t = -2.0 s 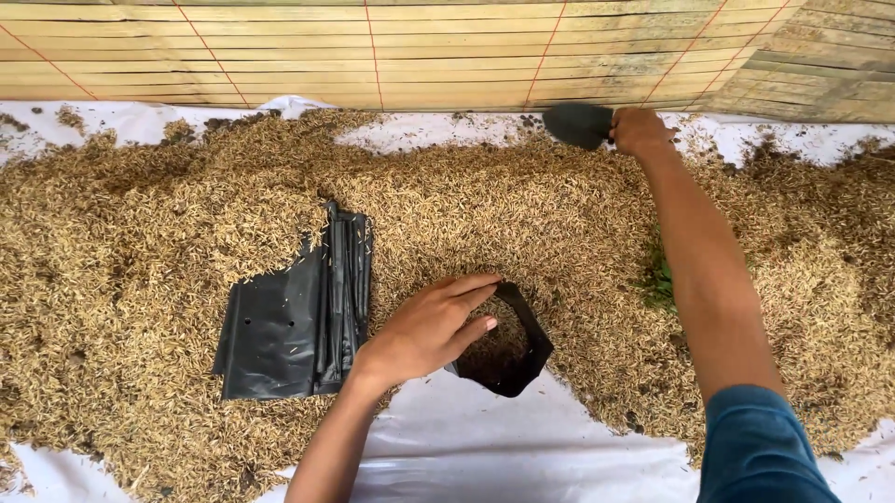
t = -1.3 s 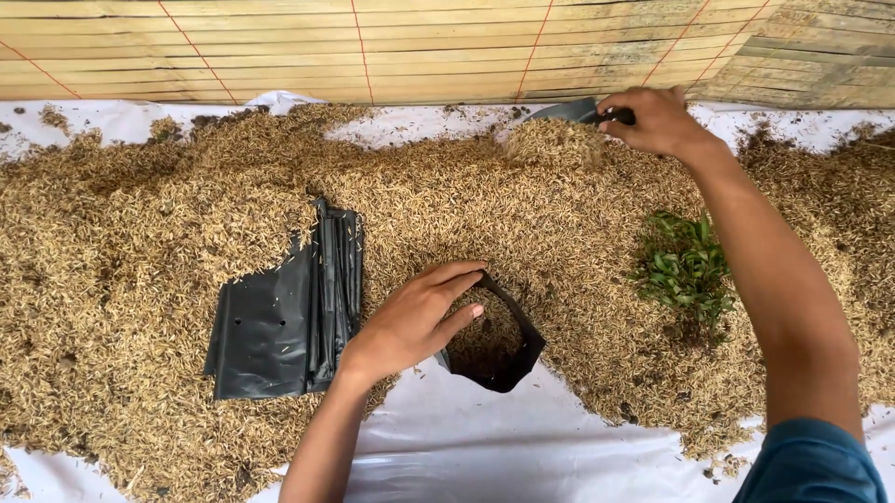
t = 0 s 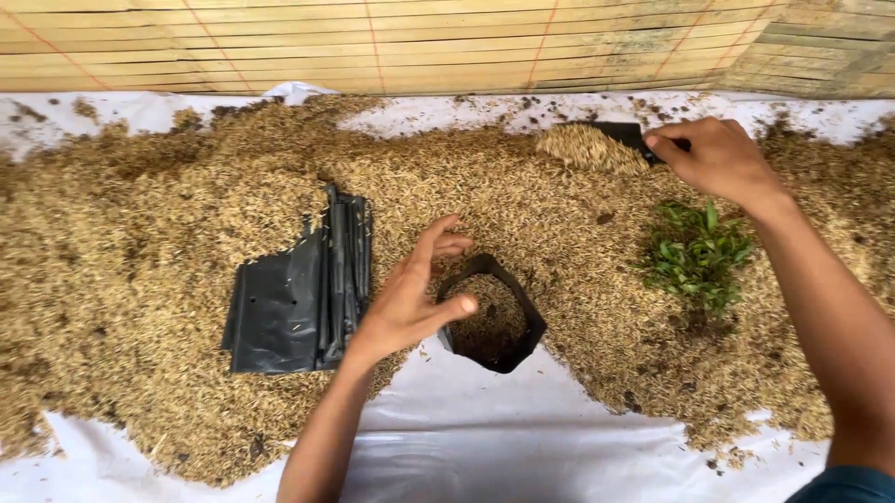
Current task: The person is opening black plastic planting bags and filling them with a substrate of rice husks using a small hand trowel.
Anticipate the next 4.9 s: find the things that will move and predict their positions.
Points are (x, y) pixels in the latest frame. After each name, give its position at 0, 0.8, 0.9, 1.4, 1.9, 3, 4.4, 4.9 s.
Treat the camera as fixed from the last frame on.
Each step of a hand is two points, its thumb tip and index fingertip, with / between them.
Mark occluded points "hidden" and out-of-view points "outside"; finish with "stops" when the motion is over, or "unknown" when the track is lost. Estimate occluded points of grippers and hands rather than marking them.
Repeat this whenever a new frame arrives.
dark hand trowel: (618, 142) (526, 285) (517, 284) (630, 225) (613, 225) (549, 264) (563, 309) (557, 307)
left hand: (479, 299)/(451, 215) (476, 363)/(425, 289) (474, 363)/(423, 286) (483, 365)/(434, 284) (484, 360)/(437, 282) (489, 361)/(442, 277) stops
right hand: (648, 141)/(648, 132) (565, 278)/(551, 252) (549, 273)/(550, 251) (673, 216)/(672, 207) (637, 217)/(640, 213) (577, 249)/(580, 240) (554, 307)/(547, 310) (544, 303)/(537, 308)

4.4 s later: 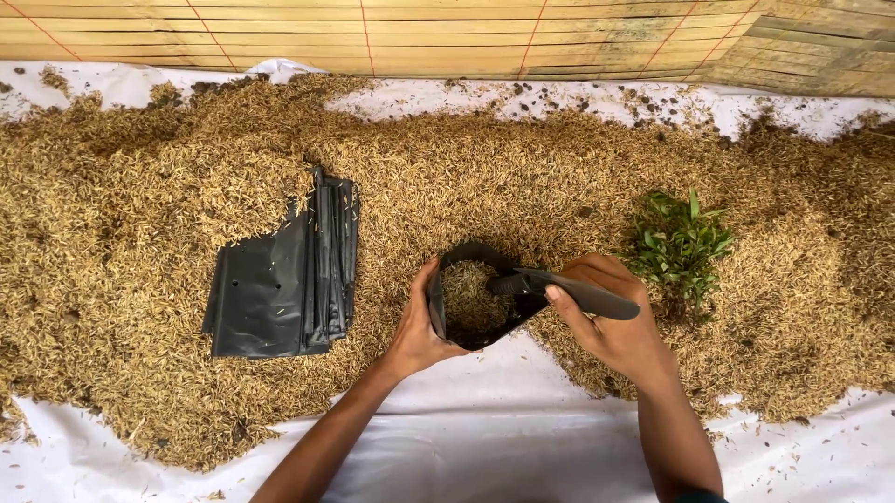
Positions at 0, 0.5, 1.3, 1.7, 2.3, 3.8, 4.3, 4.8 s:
dark hand trowel: (562, 291) (555, 289) (534, 308) (536, 311) (552, 291) (528, 346) stops
left hand: (482, 349)/(438, 259) (484, 348)/(440, 258) (481, 345)/(443, 259) (483, 344)/(443, 257) (485, 347)/(443, 258) (474, 263)/(464, 280) (477, 266)/(459, 285) (474, 266)/(458, 284)
right hand: (554, 289)/(545, 292) (543, 284)/(536, 290) (528, 312)/(517, 306) (531, 313)/(524, 311) (548, 290)/(542, 295) (521, 342)/(506, 326) (520, 341)/(503, 326) (516, 336)/(500, 322)

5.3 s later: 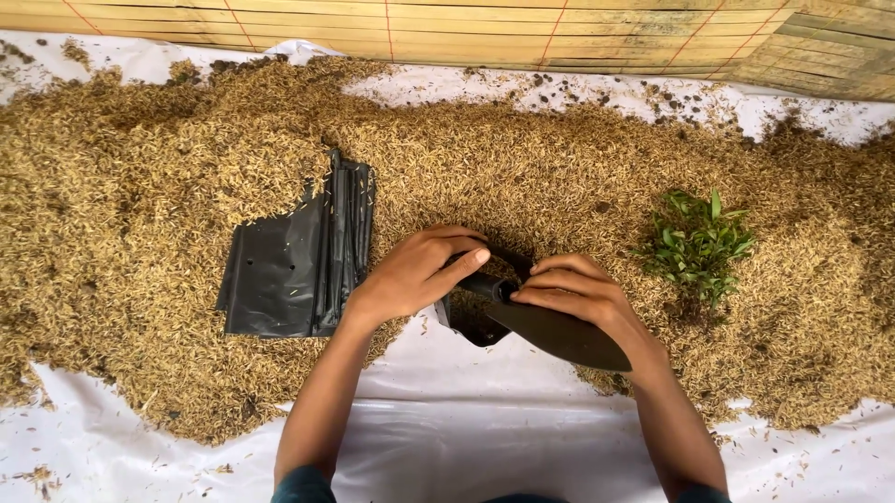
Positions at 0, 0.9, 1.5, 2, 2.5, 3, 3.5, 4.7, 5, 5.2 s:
dark hand trowel: (534, 319) (541, 317) (534, 326) (548, 311) (553, 319) (550, 339) (546, 336) (523, 354) stops
left hand: (486, 252)/(476, 262) (489, 255)/(483, 256) (489, 252)/(484, 250) (489, 253)/(485, 249) (490, 252)/(488, 249) (485, 249)/(485, 248) (487, 247)/(486, 249) (451, 254)/(476, 247) stops
right hand: (524, 317)/(510, 298) (532, 317)/(522, 302) (533, 316)/(523, 302) (544, 311)/(541, 295) (555, 321)/(545, 310) (544, 335)/(535, 327) (537, 334)/(529, 326) (521, 334)/(506, 326) stops

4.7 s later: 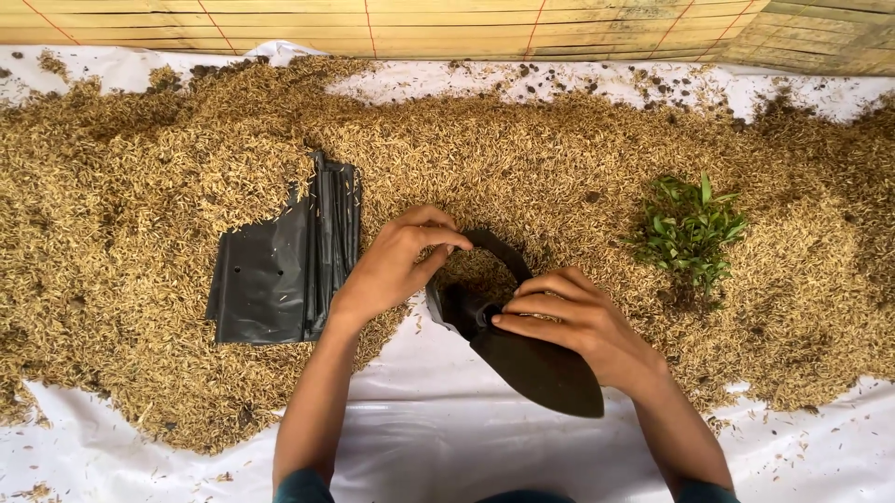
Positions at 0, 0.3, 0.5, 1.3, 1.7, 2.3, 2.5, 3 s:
dark hand trowel: (515, 352) (512, 352) (511, 348) (515, 334) (541, 317) (528, 334) (529, 335) (513, 358)
left hand: (441, 253)/(466, 246) (443, 254)/(463, 244) (444, 251)/(463, 242) (460, 255)/(474, 235) (462, 255)/(473, 237) (465, 257)/(472, 245) (465, 257)/(472, 243) (474, 251)/(476, 245)
right hand: (512, 333)/(497, 325) (512, 334)/(496, 324) (513, 329)/(498, 320) (520, 319)/(508, 306) (536, 313)/(535, 299) (523, 319)/(522, 311) (521, 320)/(522, 313) (507, 354)/(497, 330)

